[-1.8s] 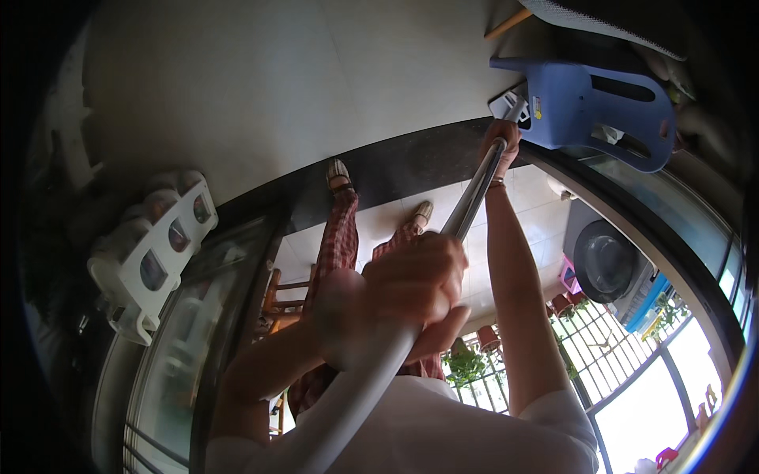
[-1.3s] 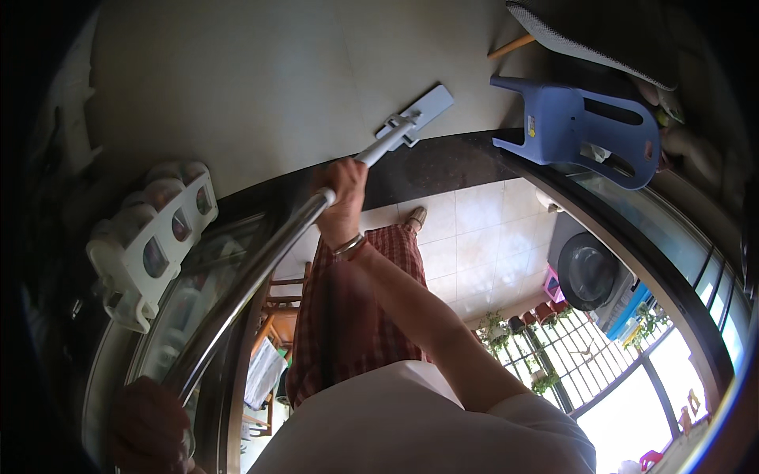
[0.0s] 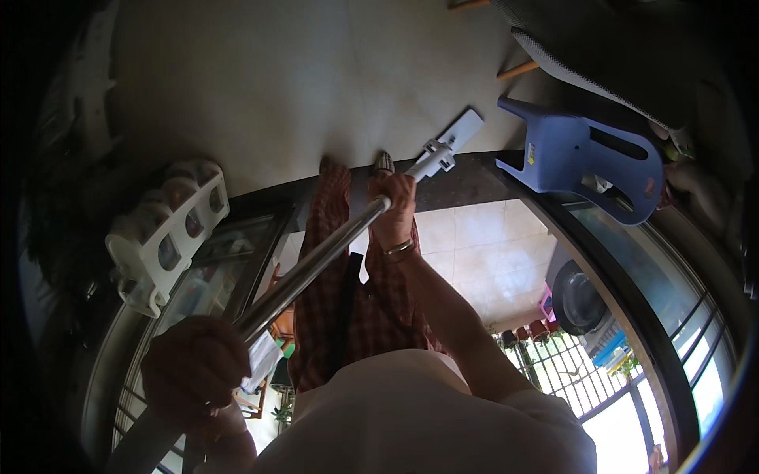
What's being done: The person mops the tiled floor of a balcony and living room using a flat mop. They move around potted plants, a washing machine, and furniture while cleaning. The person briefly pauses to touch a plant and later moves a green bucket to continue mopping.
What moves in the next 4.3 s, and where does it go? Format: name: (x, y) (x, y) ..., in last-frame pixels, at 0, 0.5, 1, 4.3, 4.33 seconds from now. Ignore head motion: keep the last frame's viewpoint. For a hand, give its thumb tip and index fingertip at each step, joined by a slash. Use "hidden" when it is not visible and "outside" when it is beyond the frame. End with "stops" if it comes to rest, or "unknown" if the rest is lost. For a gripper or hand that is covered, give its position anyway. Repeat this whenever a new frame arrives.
flat mop with metal pole: (377, 207) (363, 160) (256, 78) outside outside
left hand: (218, 358)/(209, 369) (209, 264)/(190, 274) (71, 239)/(73, 240) outside outside
right hand: (373, 187)/(378, 190) (391, 166)/(394, 166) (317, 95)/(318, 101) (465, 7)/(469, 14) (454, 10)/(458, 16)

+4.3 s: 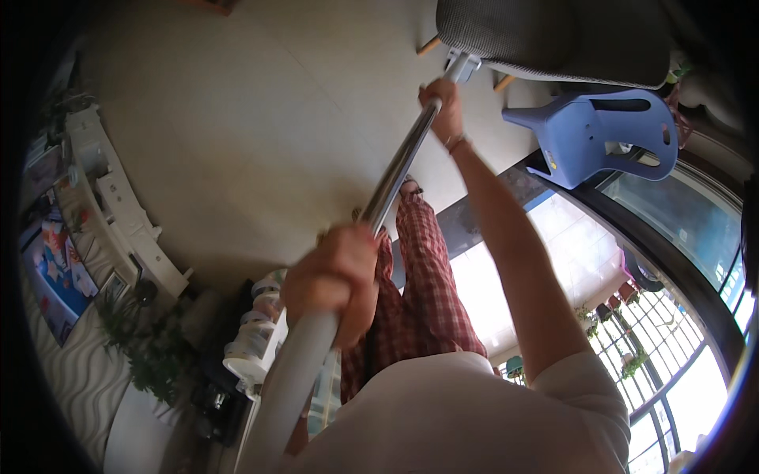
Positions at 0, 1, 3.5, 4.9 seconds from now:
flat mop with metal pole: (429, 111) (344, 229) (336, 242) (477, 228)
left hand: (370, 277)/(342, 297) (252, 440)/(244, 435) (236, 350)/(251, 368) (458, 301)/(431, 319)
right hand: (420, 97)/(426, 102) (347, 205)/(348, 206) (341, 228)/(340, 227) (460, 208)/(463, 209)

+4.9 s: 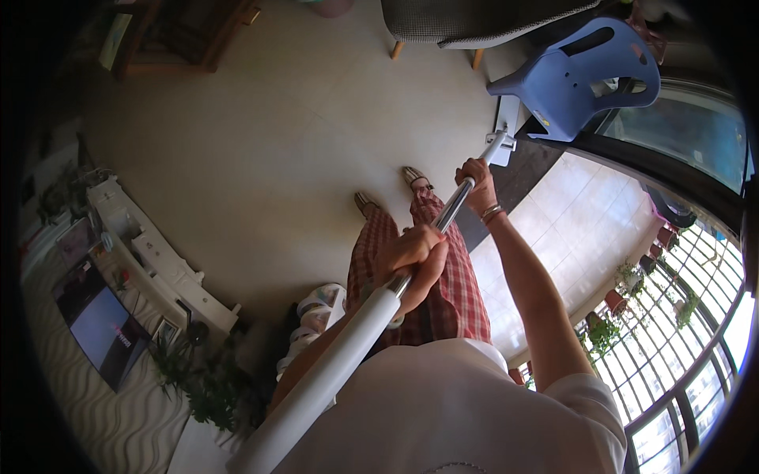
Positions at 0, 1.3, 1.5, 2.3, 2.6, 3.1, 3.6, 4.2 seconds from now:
flat mop with metal pole: (464, 190) (403, 230) (449, 226) (352, 253) (241, 250) (378, 249) (407, 298) (271, 245)
left hand: (441, 248)/(420, 269) (318, 283)/(332, 299) (378, 268)/(387, 285) (278, 295)/(274, 314) (174, 326)/(182, 342) (297, 308)/(303, 323) (361, 333)/(347, 345) (211, 335)/(208, 343)
right hand: (456, 181)/(459, 181) (408, 226)/(403, 222) (449, 218)/(450, 218) (358, 242)/(360, 240) (246, 239)/(248, 237) (373, 234)/(375, 232) (400, 277)/(402, 277) (269, 220)/(270, 218)

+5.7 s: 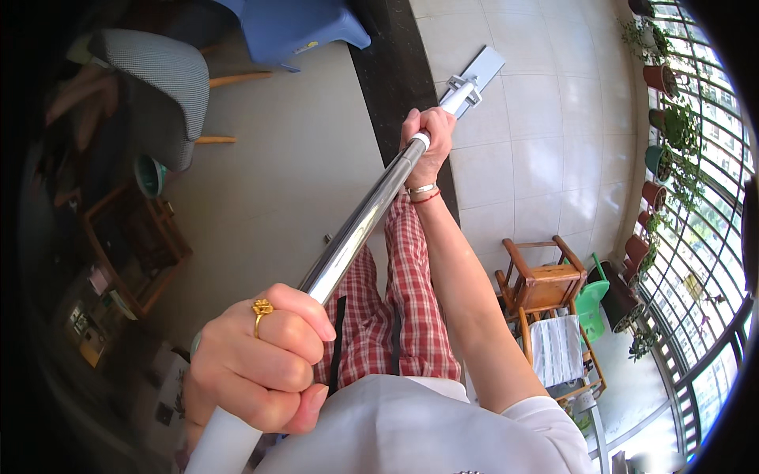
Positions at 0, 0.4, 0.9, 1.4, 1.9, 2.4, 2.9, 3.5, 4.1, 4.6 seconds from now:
flat mop with metal pole: (414, 149) (419, 65) (320, 185) (203, 315) (171, 293) (189, 341) (158, 325) (174, 323) (131, 296) (127, 255)
left hand: (323, 387)/(283, 399) (362, 281)/(321, 308) (258, 415)/(226, 419) (186, 417)/(178, 417) (177, 371)/(176, 379) (189, 407)/(190, 412) (165, 403)/(164, 406) (170, 403)/(174, 405) (120, 366)/(123, 370) (124, 314)/(125, 317)
right hand: (410, 111)/(418, 129) (417, 43)/(421, 56) (364, 123)/(375, 136) (246, 260)/(252, 266) (199, 258)/(198, 258) (214, 318)/(213, 319) (181, 299)/(178, 301) (196, 309)/(193, 311) (159, 274)/(156, 274) (146, 214)/(148, 216)

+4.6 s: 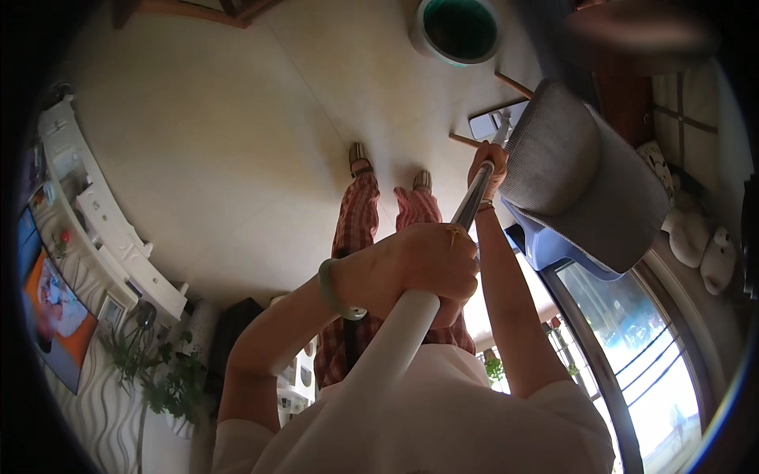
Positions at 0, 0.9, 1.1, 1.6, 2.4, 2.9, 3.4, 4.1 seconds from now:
flat mop with metal pole: (484, 173) (354, 178) (359, 211) (439, 218) (456, 224) (416, 226) (380, 223) (365, 220)
grey upholstered chair with wooden legs: (581, 172) (581, 172) (581, 172) (581, 172) (572, 165) (577, 155) stops
left hand: (447, 309)/(424, 304) (175, 403)/(177, 401) outside (414, 396)/(399, 392) (565, 157)/(550, 141) (507, 122)/(493, 115) (448, 49)/(440, 50) (435, 52)/(434, 57)
right hand: (482, 143)/(480, 154) (340, 165)/(349, 170) (325, 198)/(339, 204) (464, 168)/(467, 154) (483, 198)/(485, 195) (507, 147)/(490, 138) (471, 65)/(458, 70) (458, 77)/(459, 78)

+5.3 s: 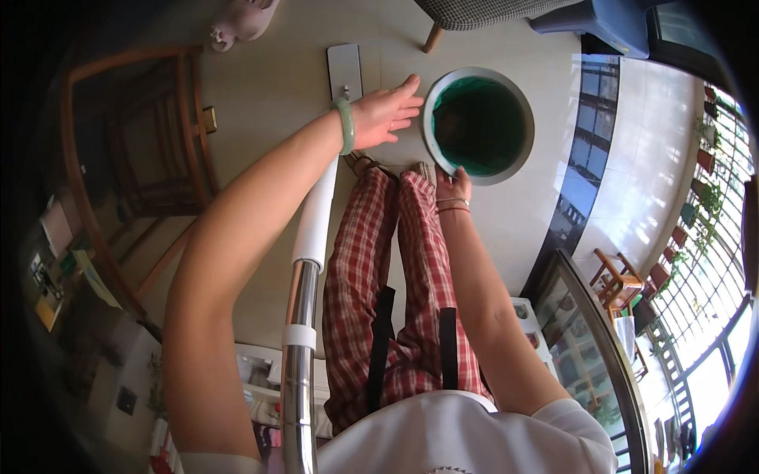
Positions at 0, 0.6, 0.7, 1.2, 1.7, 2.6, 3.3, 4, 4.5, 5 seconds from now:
flat mop with metal pole: (305, 273) (313, 268) (304, 255) (229, 241) (114, 63) (120, 27) hidden hidden (86, 166) (104, 210)
left hand: (411, 78)/(412, 103) (371, 74)/(386, 86) (342, 58)/(367, 66) (124, 154)/(160, 140) unknown
right hand: (456, 164)/(455, 163) (393, 160)/(399, 140) (341, 189)/(329, 133) (219, 190)/(215, 172) (164, 50)/(162, 42) (184, 39)/(183, 29) (96, 73)/(97, 64) (119, 44)/(123, 32) (134, 157)/(131, 154) (108, 201)/(102, 195)

